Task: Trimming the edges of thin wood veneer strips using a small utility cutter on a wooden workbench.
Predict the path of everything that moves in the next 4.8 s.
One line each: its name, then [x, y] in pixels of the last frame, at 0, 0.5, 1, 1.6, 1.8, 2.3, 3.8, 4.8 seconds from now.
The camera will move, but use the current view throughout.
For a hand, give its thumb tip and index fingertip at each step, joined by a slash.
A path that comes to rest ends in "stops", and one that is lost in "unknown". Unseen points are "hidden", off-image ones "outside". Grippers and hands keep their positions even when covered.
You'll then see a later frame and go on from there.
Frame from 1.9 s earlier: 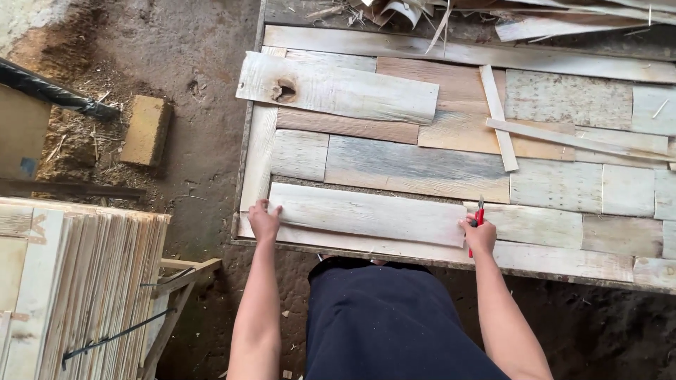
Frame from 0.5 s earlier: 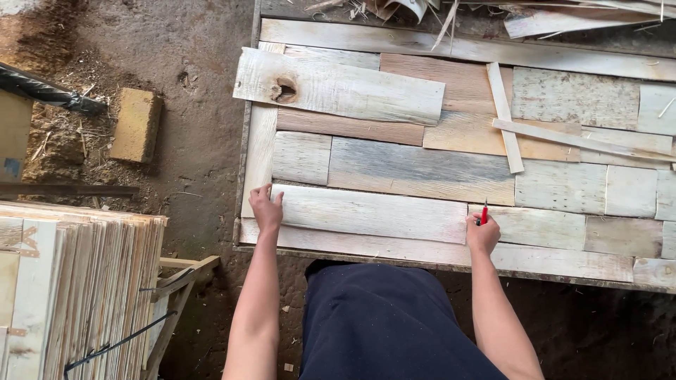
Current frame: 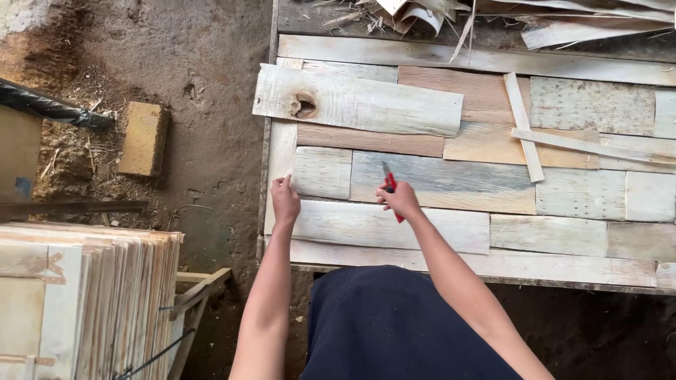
pale rectangular veneer strip: [389, 226] [386, 221] [387, 222] [388, 222] [385, 222] [387, 224] [387, 221] [402, 212]
red utility cutter: [392, 190] [358, 178] [359, 179] [364, 182] [411, 190] [503, 239] [501, 238] [531, 239]
left hand: [292, 187]/[291, 175] [292, 186]/[294, 172] [294, 190]/[295, 175] [294, 193]/[292, 177] [295, 205]/[290, 194] [289, 212]/[287, 204] [295, 221]/[295, 215] [281, 205]/[280, 196]
right hand: [376, 192]/[377, 189] [346, 186]/[346, 184] [347, 187]/[347, 185] [352, 186]/[352, 186] [397, 188]/[400, 188] [481, 240]/[488, 238] [482, 239]/[488, 236] [519, 227]/[522, 225]

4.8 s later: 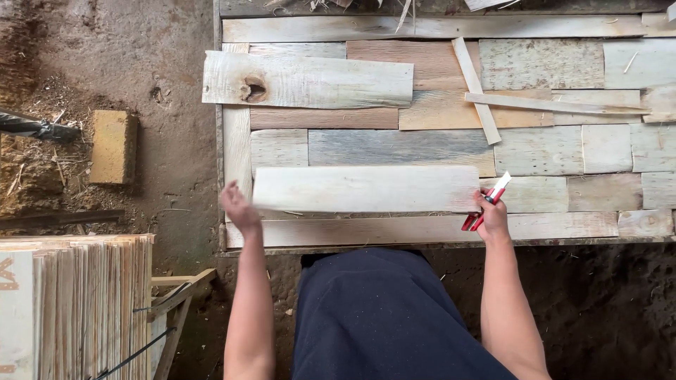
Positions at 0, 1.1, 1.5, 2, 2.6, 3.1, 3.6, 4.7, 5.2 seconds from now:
pale rectangular veneer strip: [367, 189] [388, 153] [397, 177] [396, 184] [393, 182] stops
red utility cutter: [489, 201] [487, 195] [450, 166] [441, 166] [361, 125] [349, 119] [341, 118] [369, 139] [373, 138]
left hand: [237, 190]/[236, 182] [354, 142]/[350, 133] [351, 163]/[331, 155] [351, 168]/[338, 153] [361, 146]/[343, 123] [360, 150]/[341, 125] [358, 151]/[340, 127] [360, 151]/[343, 126] [370, 153]/[355, 132]
right hand: [476, 190]/[480, 188] [466, 189]/[464, 198] [440, 180]/[437, 174] [434, 176]/[436, 181] [361, 134]/[366, 129] [349, 128]/[357, 123] [344, 126]/[351, 122] [373, 149]/[379, 144] [374, 148]/[382, 144]

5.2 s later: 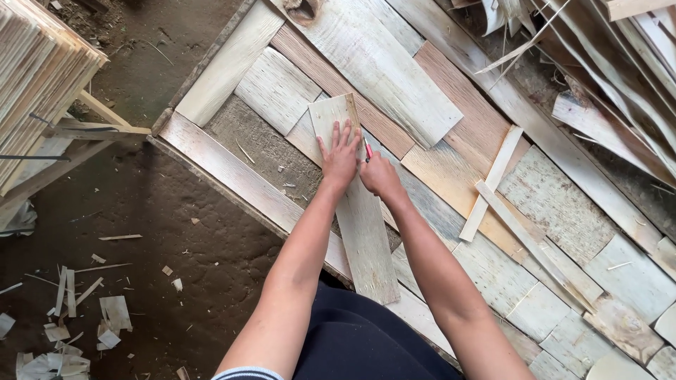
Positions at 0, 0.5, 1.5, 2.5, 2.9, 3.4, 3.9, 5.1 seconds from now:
pale rectangular veneer strip: [356, 201] [356, 201] [356, 200] [358, 136] stops
red utility cutter: [369, 152] [371, 164] [398, 194] [405, 154] [394, 102] [390, 88] [385, 104] [383, 130]
left hand: [357, 161]/[359, 131] [358, 161]/[360, 137] [352, 190]/[341, 169] [348, 139]/[347, 119] [364, 151]/[369, 110] stops
right hand: [362, 162]/[372, 164] [366, 175]/[376, 177] [382, 206]/[392, 204] [389, 154]/[395, 157] [385, 107]/[394, 115] [381, 95]/[390, 102] [377, 112]/[386, 117] [373, 139]/[381, 143]

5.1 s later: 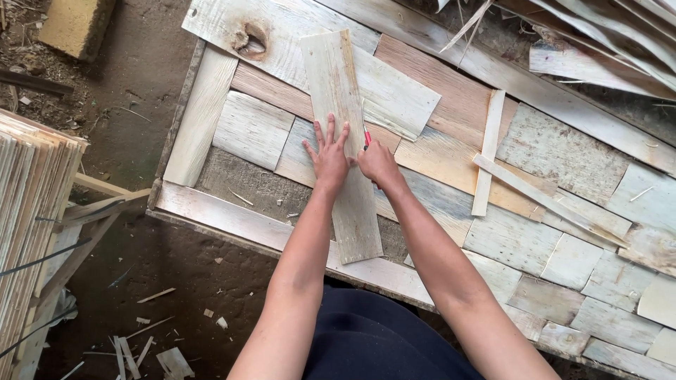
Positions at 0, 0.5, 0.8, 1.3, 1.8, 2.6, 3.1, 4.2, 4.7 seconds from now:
pale rectangular veneer strip: [341, 147] [341, 147] [341, 147] [341, 147] [341, 147] [341, 147] [341, 147] [351, 152] [402, 132]
red utility cutter: [368, 140] [370, 149] [371, 153] [373, 167] [375, 184] [379, 201] [384, 226] [413, 242] [421, 213]
left hand: [354, 163]/[348, 125] [355, 162]/[353, 137] [358, 174]/[353, 139] [360, 178]/[357, 153] [362, 186]/[358, 155] [363, 195]/[360, 165] [363, 193]/[360, 164] [335, 197]/[326, 183] [349, 197]/[346, 177]
right hand: [361, 153]/[370, 152] [362, 162]/[370, 163] [364, 167]/[370, 169] [369, 175]/[375, 178] [370, 195]/[376, 195] [373, 213]/[380, 213] [376, 239]/[383, 239] [395, 245]/[399, 243] [424, 197]/[413, 189]

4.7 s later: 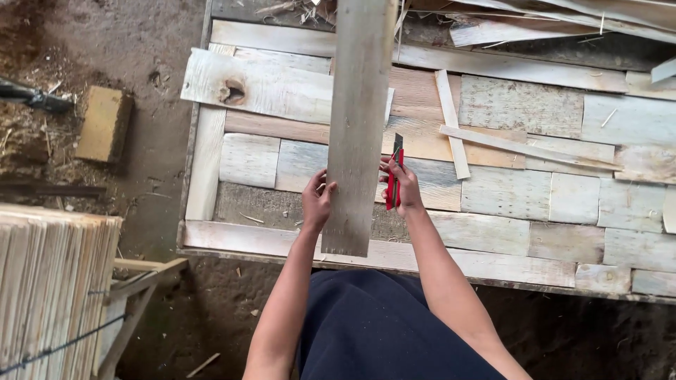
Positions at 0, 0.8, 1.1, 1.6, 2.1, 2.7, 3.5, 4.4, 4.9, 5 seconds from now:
pale rectangular veneer strip: [358, 116] [360, 102] [377, 105] [376, 127] [364, 112] [317, 99] [293, 111] stops
red utility cutter: [394, 174] [474, 178] [410, 167] [392, 168] [388, 163] [349, 175] [336, 161] [325, 172] [330, 186] [331, 188]
left hand: [334, 183]/[328, 168] [321, 165]/[317, 149] [337, 171]/[333, 153] [312, 148]/[316, 147] [325, 160]/[324, 153] [302, 149]/[297, 142] [310, 173]/[306, 151] [319, 182]/[313, 155] stops
right hand: [389, 158]/[383, 159] [478, 155]/[476, 167] [386, 156]/[396, 159] [371, 165]/[387, 162] [375, 152]/[379, 155] [330, 180]/[338, 174] [327, 162]/[329, 169] [317, 180]/[330, 182] [322, 196]/[334, 199] [324, 199]/[335, 203]

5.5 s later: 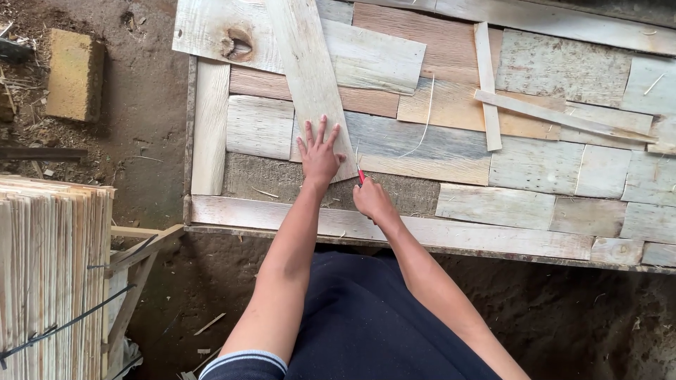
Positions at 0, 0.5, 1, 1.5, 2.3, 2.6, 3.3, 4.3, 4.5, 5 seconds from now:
pale rectangular veneer strip: [311, 76] [311, 76] [311, 76] [311, 70] [321, 95] [299, 91] [354, 57] [349, 116] [344, 97] [332, 124]
red utility cutter: [361, 177] [365, 189] [373, 184] [371, 156] [376, 173] [392, 167] [397, 118] [384, 116] [381, 101] [362, 124]
left hand: [345, 157]/[338, 126] [346, 158]/[339, 127] [346, 160]/[339, 127] [328, 149]/[327, 132] [299, 166]/[315, 146] [317, 133]/[323, 136] [330, 16]/outside [330, 82]/[305, 59] [327, 62]/[303, 36] [321, 92]/[303, 67]
right hand: [355, 188]/[364, 192] [358, 202]/[365, 205] [364, 192]/[372, 198] [357, 168]/[368, 164] [363, 183]/[366, 175] [375, 174]/[377, 167] [370, 129]/[382, 120] [369, 126]/[376, 122] [366, 109]/[373, 104] [351, 136]/[357, 132]

